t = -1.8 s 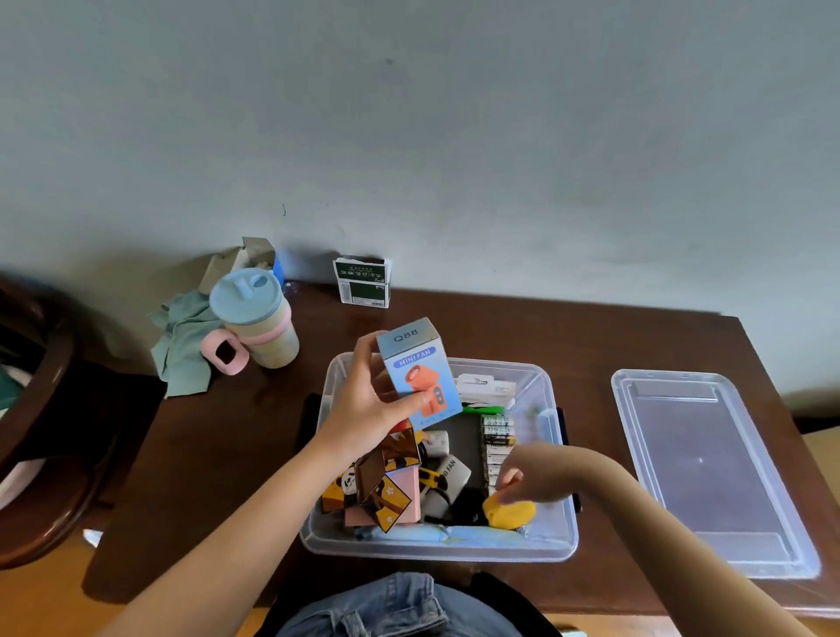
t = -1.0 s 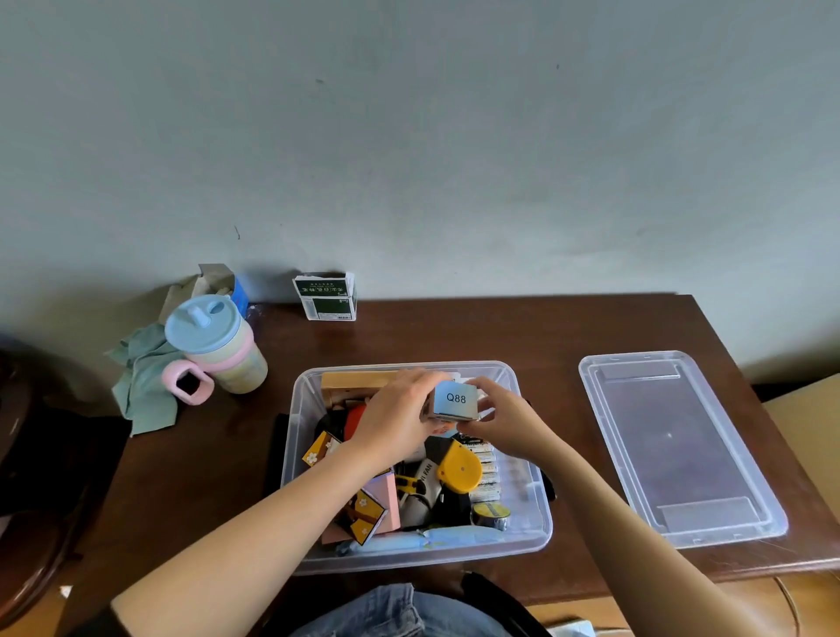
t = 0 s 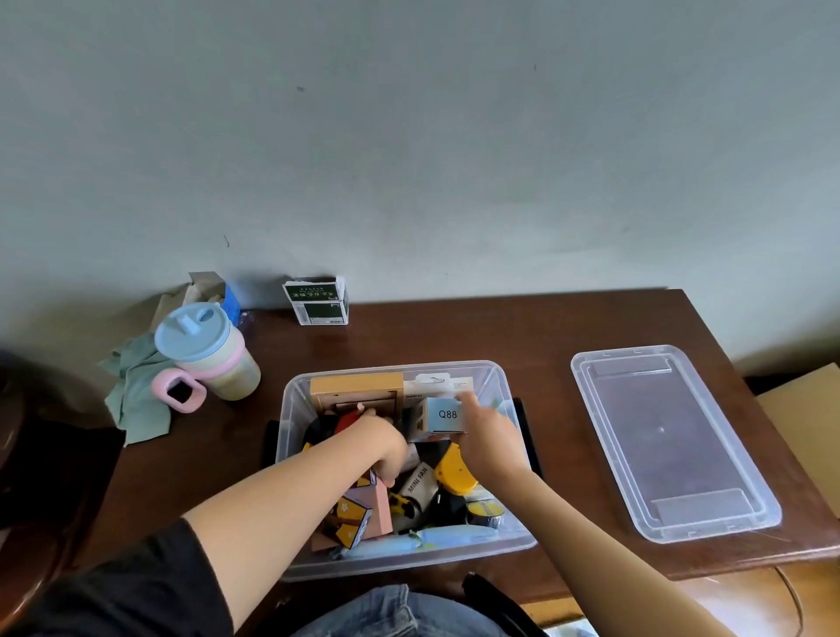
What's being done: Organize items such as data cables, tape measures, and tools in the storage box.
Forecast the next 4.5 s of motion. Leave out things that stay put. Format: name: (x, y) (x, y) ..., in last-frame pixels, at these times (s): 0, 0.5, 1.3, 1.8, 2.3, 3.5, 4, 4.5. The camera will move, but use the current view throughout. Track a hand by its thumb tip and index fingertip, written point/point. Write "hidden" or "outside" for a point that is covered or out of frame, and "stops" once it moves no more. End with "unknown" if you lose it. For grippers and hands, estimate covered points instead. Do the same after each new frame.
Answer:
yellow tape measure: (454, 472) (454, 472) (454, 472) (450, 468) (478, 510) (480, 498) stops
panda-print folding puzzle cube: (350, 515) (350, 515) (350, 515) (350, 515) (350, 515) (352, 505) (355, 458) (328, 443)
blue cartoon wipe packet: (444, 537) (444, 537) (444, 537) (444, 537) (444, 537) (444, 537) (435, 536) (455, 442)
left hand: (393, 473)/(387, 452) (388, 477)/(391, 456) (424, 422)/(415, 427) (408, 411)/(395, 431) (373, 439)/(385, 424) (367, 538)/(375, 436) (368, 469)/(380, 411) (404, 529)/(397, 531)
right hand: (473, 429)/(461, 398) (455, 432)/(456, 410) (470, 431)/(442, 420) (452, 474)/(461, 440) (462, 493)/(484, 493) (371, 397)/(367, 380) (453, 519)/(452, 520) (458, 429)/(463, 426)

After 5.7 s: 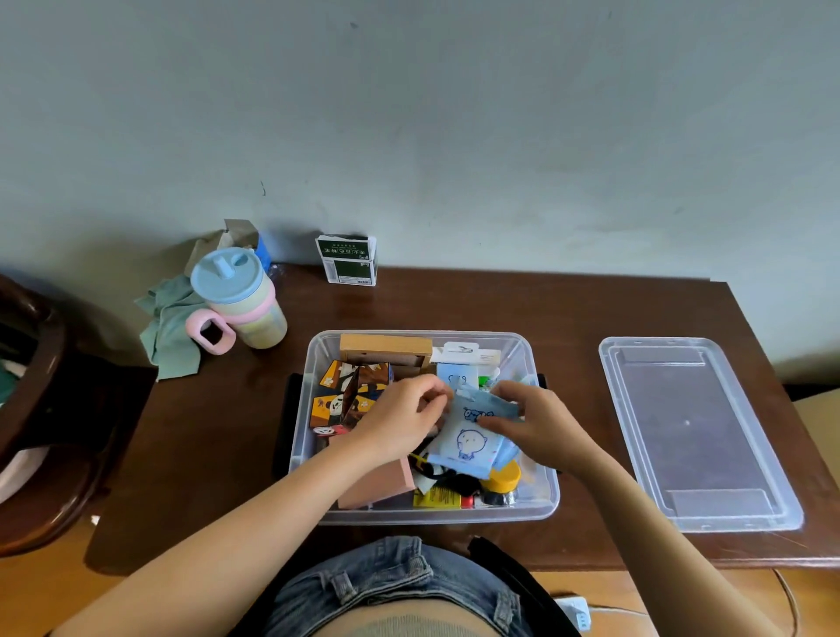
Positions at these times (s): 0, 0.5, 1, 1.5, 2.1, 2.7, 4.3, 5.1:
yellow tape measure: (501, 477) (501, 477) (501, 477) (501, 477) (501, 477) (501, 477) (452, 448) hidden
blue cartoon wipe packet: (470, 433) (487, 416) (484, 422) (487, 423) (502, 413) (498, 412) (522, 396) (522, 396)
wooden photo frame: (386, 349) (386, 349) (386, 349) (386, 349) (386, 349) (386, 349) (401, 344) (455, 444)
yellow glue bottle with red cap: (442, 499) (442, 499) (445, 501) (453, 472) hidden hidden hidden hidden
grey mini fan: (441, 441) (441, 441) (441, 441) (441, 441) (448, 456) (446, 461) hidden hidden
left hand: (448, 396)/(454, 392) (430, 475)/(447, 480) (444, 498)/(430, 496) (429, 463)/(413, 480) (438, 444)/(446, 435) (456, 442)/(431, 431) (389, 334)/(389, 316) (437, 423)/(448, 396)
right hand: (478, 418)/(487, 412) (489, 402)/(500, 395) (477, 407)/(489, 398) (478, 408)/(494, 405) (515, 414)/(513, 408) (512, 399)/(491, 382) (464, 443)/(434, 427) (460, 425)/(442, 416)

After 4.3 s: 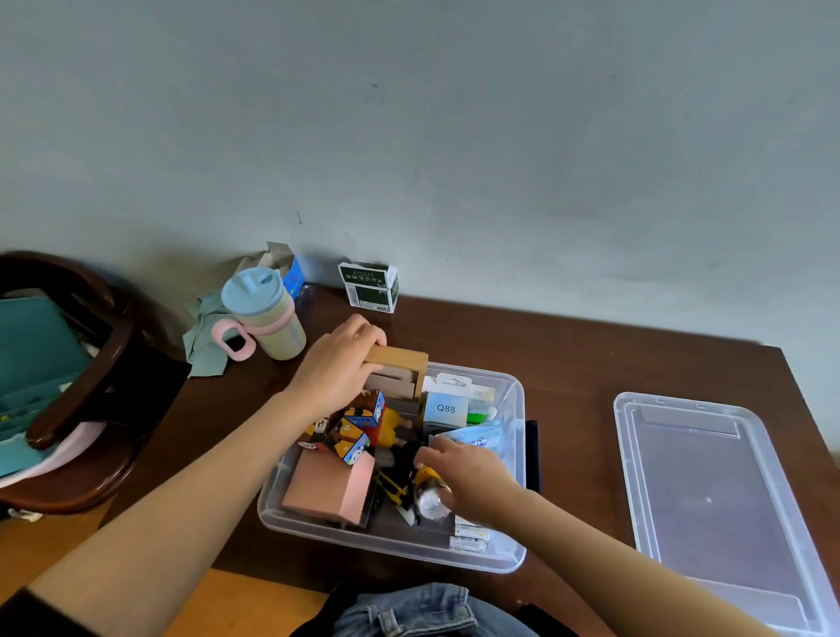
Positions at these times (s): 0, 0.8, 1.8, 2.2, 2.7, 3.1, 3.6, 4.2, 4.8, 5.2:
yellow tape measure: (427, 482) hidden (434, 497) (432, 490) (430, 492) (430, 491) (430, 493) (441, 496) stops
blue cartoon wipe packet: (479, 437) (479, 437) (479, 437) (479, 437) (479, 437) (479, 437) (479, 437) (479, 437) (459, 467) (435, 470)
wooden photo frame: (392, 372) (423, 478) (419, 531) (416, 528) (413, 527) (402, 528) (402, 530) (416, 539) (421, 531) (416, 522)
left hand: (379, 360)/(382, 343) (404, 453)/(419, 428) (408, 537)/(422, 519) (415, 531)/(412, 522) (410, 534)/(409, 507) (410, 514)/(418, 513) (407, 510)/(411, 521) (426, 521)/(449, 515) (430, 511)/(436, 503) (342, 436)/(344, 398)
right hand: (443, 480)/(416, 458) (441, 460)/(427, 448) (438, 489)/(422, 465) (446, 485)/(425, 466) (442, 490)/(423, 472) (441, 492)/(420, 472) (442, 494)/(420, 476) (448, 463)/(436, 465) (482, 471)/(473, 453) (436, 480)/(456, 471)

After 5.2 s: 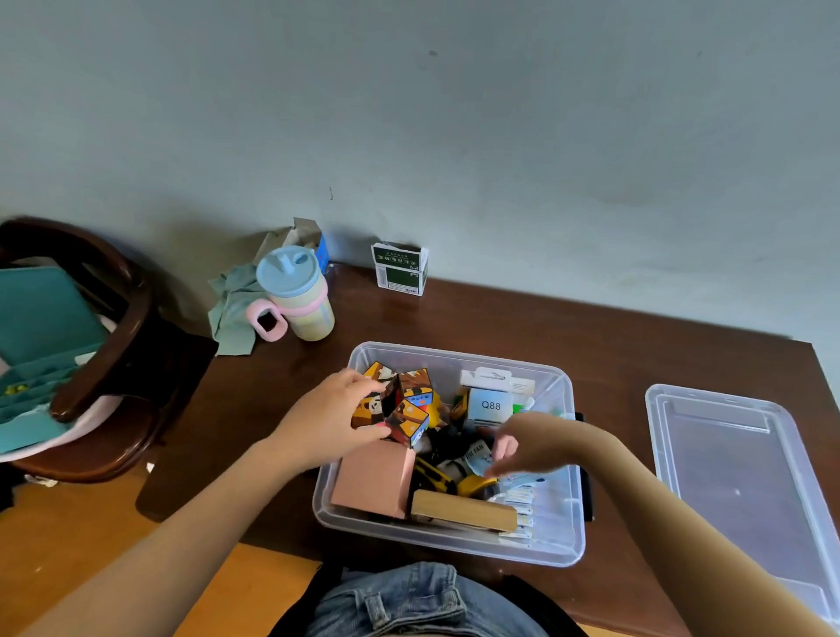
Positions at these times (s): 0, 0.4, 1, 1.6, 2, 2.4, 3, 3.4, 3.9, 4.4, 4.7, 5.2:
panda-print folding puzzle cube: (398, 402) (403, 400) (450, 404) (476, 412) (499, 428) (489, 441) stops
pink rose gift box: (374, 478) (374, 478) (374, 478) (374, 478) (382, 481) (384, 447) (483, 394) (501, 393) (497, 394) (494, 399) stops
coiled black cable: hidden hidden hidden hidden hidden hidden (377, 465) (389, 442) (391, 443) (408, 455) (395, 429) (422, 397)
left hand: (388, 424)/(386, 385) (387, 420)/(399, 406) (441, 418)/(440, 362) (426, 403)/(441, 368) (379, 508)/(425, 428) (402, 444)/(417, 376) (397, 405)/(398, 438) (393, 510)/(381, 480) (385, 498)/(382, 465) (394, 472)/(381, 458) (394, 427)/(401, 416) (414, 396)/(418, 371)
right hand: (482, 469)/(497, 460) (405, 401)/(427, 385) (481, 388)/(469, 408) (503, 399)/(490, 408) (526, 401)/(547, 379) (459, 419)/(463, 392) (501, 388)/(513, 357) (528, 386)/(515, 370) (523, 384)/(509, 370) (525, 386)/(508, 370) (524, 389)/(505, 373) (523, 390)/(504, 378)

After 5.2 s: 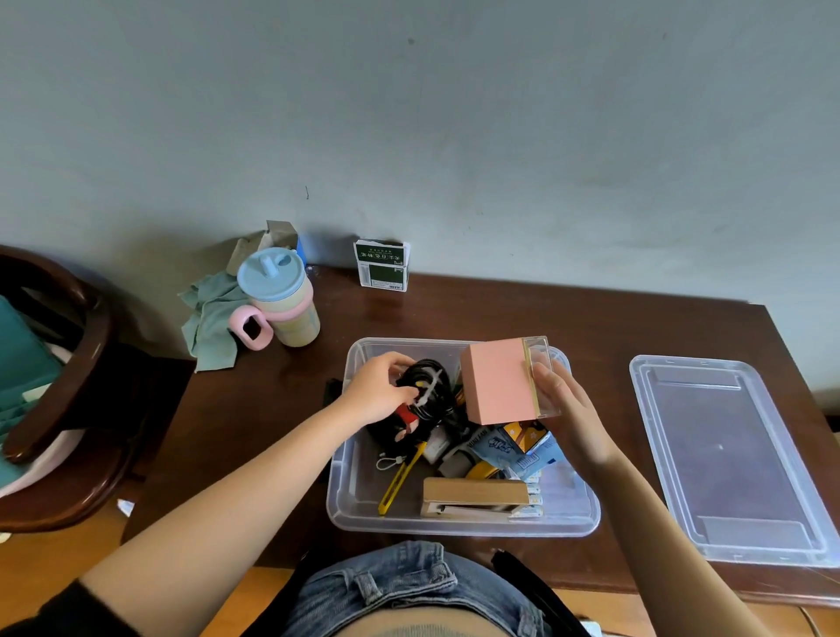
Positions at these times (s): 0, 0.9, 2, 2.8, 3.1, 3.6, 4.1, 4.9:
panda-print folding puzzle cube: (525, 433) (525, 433) (525, 433) (525, 433) (525, 433) (525, 433) (525, 433) (507, 395)
pink rose gift box: (507, 381) (509, 383) (390, 461) (391, 486) (390, 485) (384, 478) (389, 483) (390, 489)
yellow utility knife: (402, 478) (428, 454) (412, 383) stops
left hand: (417, 389)/(417, 364) (387, 477)/(392, 464) (410, 431)/(420, 400) (396, 506)/(415, 428) (400, 509)/(410, 445) (391, 493)/(393, 438) (396, 498)/(395, 445) (374, 453)/(391, 450)
right hand: (531, 369)/(507, 360) (530, 370)/(509, 359) (393, 483)/(382, 395) (439, 440)/(432, 449) (433, 448)/(424, 448) (422, 448)/(423, 445) (458, 461)/(451, 452) (489, 418)/(518, 359)

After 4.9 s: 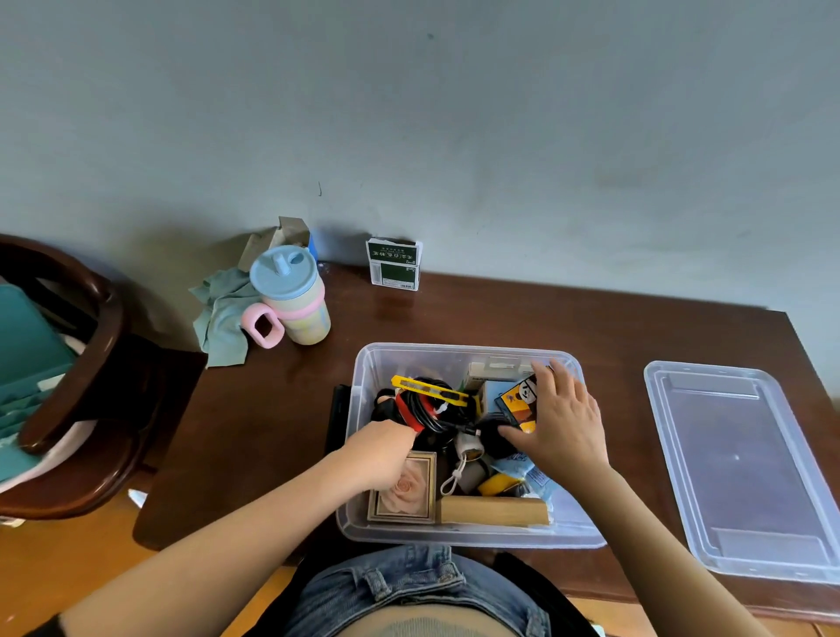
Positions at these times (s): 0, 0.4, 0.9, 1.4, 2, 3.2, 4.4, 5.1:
panda-print folding puzzle cube: (522, 403) (513, 392) (399, 461) (397, 490) stops
blue cartoon wipe packet: (514, 468) (514, 468) (514, 468) (514, 468) (514, 468) (514, 468) (549, 433) (615, 373)
coiled black cable: (430, 406) (430, 406) (430, 406) (430, 406) (421, 405) (445, 409) (535, 464) (535, 464)
yellow utility knife: (429, 390) (429, 390) (429, 390) (429, 390) (415, 388) (473, 473) stops
cartoon boy figurine in red shirt: (404, 411) (404, 411) (404, 411) (404, 411) (406, 423) (426, 415) (467, 429) (475, 437)
left hand: (384, 456)/(401, 453) (406, 405)/(410, 409) (378, 393)/(400, 392) (376, 442)/(403, 445) (386, 403)/(412, 413) (368, 365)/(394, 370) (412, 401)/(403, 393) (505, 396)/(513, 387)
right hand: (501, 423)/(532, 364) (491, 412)/(516, 350) (381, 430)/(413, 421) (432, 439)/(413, 445) (411, 427)/(423, 371) (432, 430)/(446, 391) (557, 423)/(545, 419) (613, 372)/(620, 387)

